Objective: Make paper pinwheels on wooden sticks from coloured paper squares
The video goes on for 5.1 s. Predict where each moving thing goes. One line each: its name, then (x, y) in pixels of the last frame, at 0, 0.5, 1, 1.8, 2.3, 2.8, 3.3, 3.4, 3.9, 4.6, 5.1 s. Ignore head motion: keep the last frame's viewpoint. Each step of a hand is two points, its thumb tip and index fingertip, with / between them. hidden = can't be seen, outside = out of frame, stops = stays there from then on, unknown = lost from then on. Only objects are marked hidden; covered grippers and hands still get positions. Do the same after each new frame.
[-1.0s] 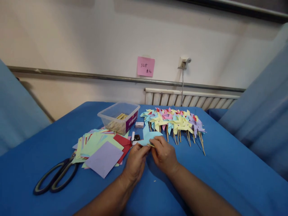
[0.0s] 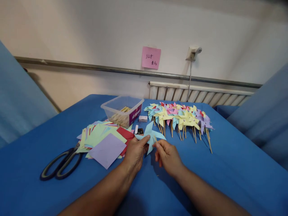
thin wooden stick: (157, 144) (155, 145) (155, 146) (161, 159) (162, 159) (161, 157) (162, 157) (162, 157) (156, 144) (162, 156) (162, 156)
left hand: (152, 136)/(150, 136) (151, 136)/(149, 138) (152, 136)/(150, 139) (154, 139)/(151, 140) (154, 139)/(152, 142) stops

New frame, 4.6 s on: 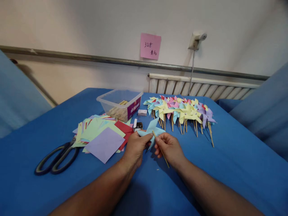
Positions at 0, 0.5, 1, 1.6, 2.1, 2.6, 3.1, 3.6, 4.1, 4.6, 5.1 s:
thin wooden stick: (161, 150) (161, 150) (155, 138) (155, 138) (155, 137) (155, 137) (155, 137) (156, 137) (156, 137) (156, 137) (164, 153)
right hand: (154, 136)/(157, 142) (154, 138)/(157, 143) (154, 138)/(158, 142) (154, 139)/(158, 142) (154, 139)/(158, 142) (154, 139)/(159, 142) (154, 139)/(159, 142) (154, 139)/(159, 142) (156, 139)/(156, 135) (158, 138)/(156, 140) (156, 135)/(158, 141)

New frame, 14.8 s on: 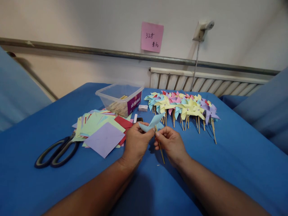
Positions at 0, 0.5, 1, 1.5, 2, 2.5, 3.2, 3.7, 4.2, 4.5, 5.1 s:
light blue paper pinwheel head: (153, 124) (154, 123) (154, 124) (154, 125) (150, 121) (153, 121) (150, 121) (148, 118) (157, 117) (155, 118) (150, 123)
thin wooden stick: (160, 146) (161, 145) (162, 147) (163, 149) (155, 144) (151, 144) (149, 144) (151, 141) (156, 138) (153, 139) (148, 143)
left hand: (156, 128)/(149, 126) (157, 128)/(150, 125) (156, 126)/(154, 127) (156, 127)/(153, 128) (151, 122)/(146, 123) (154, 125)/(149, 125) (152, 125)/(147, 125) (150, 124)/(145, 120) (146, 120)/(144, 114) (145, 119)/(145, 116) (149, 122)/(149, 124)
right hand: (154, 132)/(158, 136) (155, 131)/(159, 136) (156, 131)/(158, 137) (155, 131)/(158, 138) (151, 134)/(155, 141) (150, 136)/(154, 141) (147, 140)/(153, 142) (147, 139)/(152, 142) (154, 132)/(155, 136) (153, 134)/(153, 137) (148, 140)/(148, 142)

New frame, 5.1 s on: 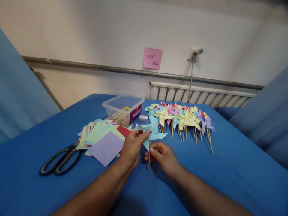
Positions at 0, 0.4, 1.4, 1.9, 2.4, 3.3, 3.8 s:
light blue paper pinwheel head: (151, 132) (151, 132) (152, 137) (152, 136) (152, 137) (153, 139) (153, 139)
thin wooden stick: (149, 151) (149, 153) (152, 160) (152, 159) (153, 160) (153, 165) (154, 165)
left hand: (150, 131)/(150, 133) (152, 132)/(151, 135) (153, 135)/(154, 133) (154, 135)/(155, 133) (155, 136)/(155, 134) (156, 138)/(156, 134) (157, 138)/(156, 135)
right hand: (149, 148)/(150, 151) (149, 149)/(150, 152) (154, 145)/(161, 136) (157, 145)/(158, 140) (157, 143)/(160, 141) (158, 144)/(160, 137) (157, 145)/(161, 136)

